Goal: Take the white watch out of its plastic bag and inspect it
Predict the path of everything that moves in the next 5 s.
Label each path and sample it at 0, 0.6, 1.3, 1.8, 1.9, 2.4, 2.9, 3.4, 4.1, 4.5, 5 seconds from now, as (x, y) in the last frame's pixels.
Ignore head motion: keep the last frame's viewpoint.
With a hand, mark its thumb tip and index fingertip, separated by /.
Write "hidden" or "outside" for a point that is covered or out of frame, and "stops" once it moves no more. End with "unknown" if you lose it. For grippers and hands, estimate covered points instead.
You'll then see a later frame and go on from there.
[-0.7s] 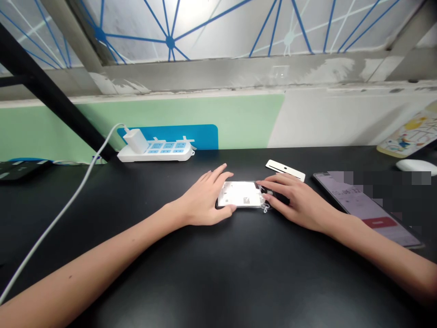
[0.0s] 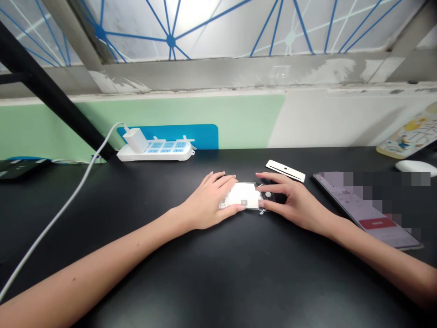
white wristwatch: hidden (264, 193) (266, 191) (267, 192) (267, 192) (284, 168) (270, 167) (248, 161) (243, 184) stops
clear plastic bag with white card: (244, 196) (246, 195) (244, 193) (243, 193) (242, 194) (241, 192) (223, 187) stops
left hand: (243, 209)/(241, 184) (244, 207)/(239, 180) (242, 206)/(236, 180) (242, 207)/(237, 182) (241, 206)/(237, 183) (240, 204)/(234, 178) (245, 189)/(243, 155) (255, 178)/(268, 191) (250, 189)/(268, 202) (254, 191)/(273, 205) (251, 188)/(271, 204)
right hand: (261, 203)/(255, 193) (273, 199)/(268, 190) (268, 196)/(260, 187) (264, 200)/(254, 186) (266, 200)/(257, 188) (301, 171)/(290, 159) (289, 170)/(278, 155) (244, 124)/(234, 146) (244, 146)/(219, 163) stops

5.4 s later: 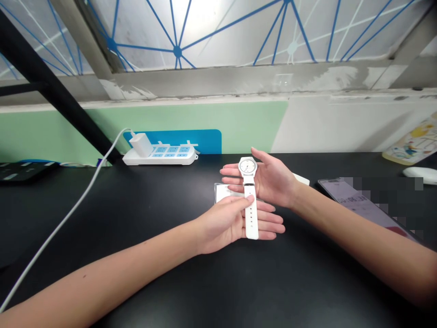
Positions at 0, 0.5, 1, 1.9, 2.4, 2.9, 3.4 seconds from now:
left hand: (254, 195)/(276, 211) (255, 198)/(276, 212) (254, 198)/(275, 214) (255, 197)/(275, 212) (255, 195)/(272, 201) (264, 206)/(285, 214) (266, 209)/(276, 203)
right hand: (250, 152)/(226, 166) (251, 148)/(225, 166) (251, 148)/(224, 167) (250, 156)/(228, 164) (248, 143)/(246, 161) (239, 167)/(227, 167) (250, 147)/(226, 168)

